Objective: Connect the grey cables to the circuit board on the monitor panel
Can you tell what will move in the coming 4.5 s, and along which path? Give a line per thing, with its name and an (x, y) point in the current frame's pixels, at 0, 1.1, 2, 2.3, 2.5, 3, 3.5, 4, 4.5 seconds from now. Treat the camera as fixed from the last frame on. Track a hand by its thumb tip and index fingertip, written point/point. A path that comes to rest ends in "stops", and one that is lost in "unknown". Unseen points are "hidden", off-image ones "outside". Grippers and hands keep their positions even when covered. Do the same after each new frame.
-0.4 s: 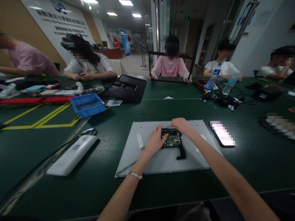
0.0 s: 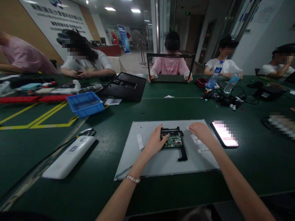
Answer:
left hand: (167, 135)/(163, 125) (170, 146)/(165, 124) (170, 147)/(165, 125) (170, 148)/(165, 125) (170, 148)/(164, 125) (169, 148)/(164, 125) (170, 148)/(163, 124) (174, 149)/(171, 127) (174, 148)/(173, 128)
right hand: (190, 128)/(189, 129) (192, 130)/(188, 131) (171, 126)/(169, 127) (169, 128)/(167, 129) (169, 129)/(166, 130) (169, 129)/(166, 129) (173, 129)/(170, 126) (197, 137)/(195, 133) (196, 135)/(194, 134)

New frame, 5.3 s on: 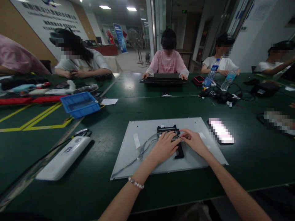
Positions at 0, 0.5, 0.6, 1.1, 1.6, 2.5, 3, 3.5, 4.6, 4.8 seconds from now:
long white tape strip: (137, 141) (137, 141) (137, 141) (137, 141) (137, 141) (139, 140) (148, 145) (148, 148) stops
short white tape strip: (182, 134) (180, 136) (180, 136) (181, 136) (181, 136) (182, 138) (182, 142) stops
grey cable bundle: (147, 145) (147, 145) (147, 145) (147, 145) (147, 145) (147, 145) (147, 145) (145, 155) (151, 141) (151, 141)
left hand: (177, 147)/(182, 140) (176, 147)/(182, 141) (176, 147)/(181, 141) (177, 148)/(181, 140) (177, 148)/(182, 138) (139, 136)/(140, 136) (145, 137)/(145, 138) (143, 140)/(144, 135) (148, 150)/(146, 139) (147, 150)/(145, 144)
right hand: (183, 138)/(180, 131) (183, 137)/(179, 134) (183, 138)/(179, 135) (183, 138)/(180, 136) (185, 136)/(182, 134) (186, 136)/(182, 135) (167, 154)/(159, 146) (153, 174)/(148, 162) (152, 179)/(149, 162) (153, 178)/(149, 162)

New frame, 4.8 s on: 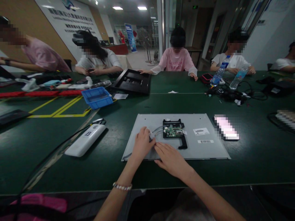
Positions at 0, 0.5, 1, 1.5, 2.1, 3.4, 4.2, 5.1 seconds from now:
long white tape strip: (152, 136) (154, 137) (154, 137) (154, 137) (151, 132) (145, 126) stops
short white tape strip: (185, 132) (185, 132) (185, 132) (186, 130) (185, 129) (188, 132) (196, 130) (195, 129)
left hand: (153, 138)/(151, 133) (153, 138)/(153, 133) (153, 140)/(153, 132) (152, 139)/(152, 131) (154, 141)/(157, 138) (168, 119)/(167, 121) (168, 115)/(168, 114) (163, 115)/(163, 108)
right hand: (157, 161)/(154, 148) (175, 153)/(171, 141) (190, 132)/(187, 124) (189, 128)/(185, 127) (186, 134)/(184, 129) (191, 130)/(187, 128) (196, 126)/(194, 123) (181, 140)/(176, 131)

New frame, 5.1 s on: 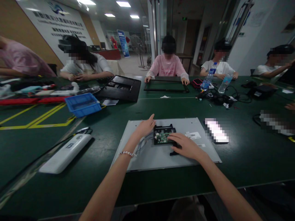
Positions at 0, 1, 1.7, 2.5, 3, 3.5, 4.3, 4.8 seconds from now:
left hand: (155, 122)/(155, 115) (159, 146)/(158, 125) (160, 147)/(156, 126) (159, 146)/(157, 126) (160, 147)/(157, 126) (160, 147)/(157, 126) (163, 146)/(161, 125) (172, 146)/(175, 135)
right hand: (173, 148)/(168, 138) (160, 122)/(158, 121) (163, 121)/(163, 123) (161, 127)/(161, 128) (162, 126)/(161, 128) (161, 127)/(159, 127) (182, 128)/(179, 124) (189, 135)/(186, 132)

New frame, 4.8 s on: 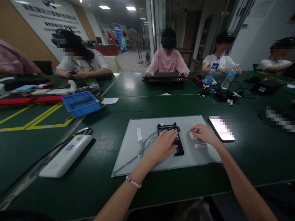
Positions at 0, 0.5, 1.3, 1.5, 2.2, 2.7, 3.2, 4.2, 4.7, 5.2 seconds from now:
long white tape strip: (139, 134) (139, 134) (139, 134) (139, 134) (139, 134) (139, 134) (140, 138) (142, 139) (146, 141) (144, 141)
short white tape strip: (192, 134) (190, 135) (181, 134) (180, 135) (183, 135) (182, 136) stops
grey cable bundle: (147, 142) (147, 142) (147, 142) (147, 142) (147, 142) (147, 142) (147, 142) (147, 142) (147, 142) (143, 149)
left hand: (177, 146)/(180, 134) (176, 146)/(179, 134) (176, 146)/(182, 137) (175, 146)/(181, 138) (175, 145)/(183, 135) (143, 130)/(144, 123) (138, 132)/(141, 130) (137, 134)/(139, 134) (141, 134)/(142, 134) (140, 134)/(141, 131)
right hand: (194, 133)/(191, 131) (193, 133)/(191, 133) (183, 136)/(182, 135) (183, 136)/(181, 136) (185, 134)/(183, 134) (187, 135)/(184, 136) (187, 136)/(184, 137) (188, 136)/(185, 136) (178, 138)/(172, 131) (153, 156)/(145, 150)

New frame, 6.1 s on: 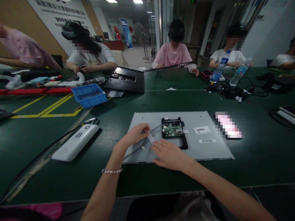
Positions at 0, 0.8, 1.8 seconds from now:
left hand: (148, 133)/(150, 131) (149, 138)/(151, 131) (149, 126)/(151, 123)
right hand: (153, 162)/(152, 149) (156, 158)/(154, 154) (193, 128)/(188, 126)

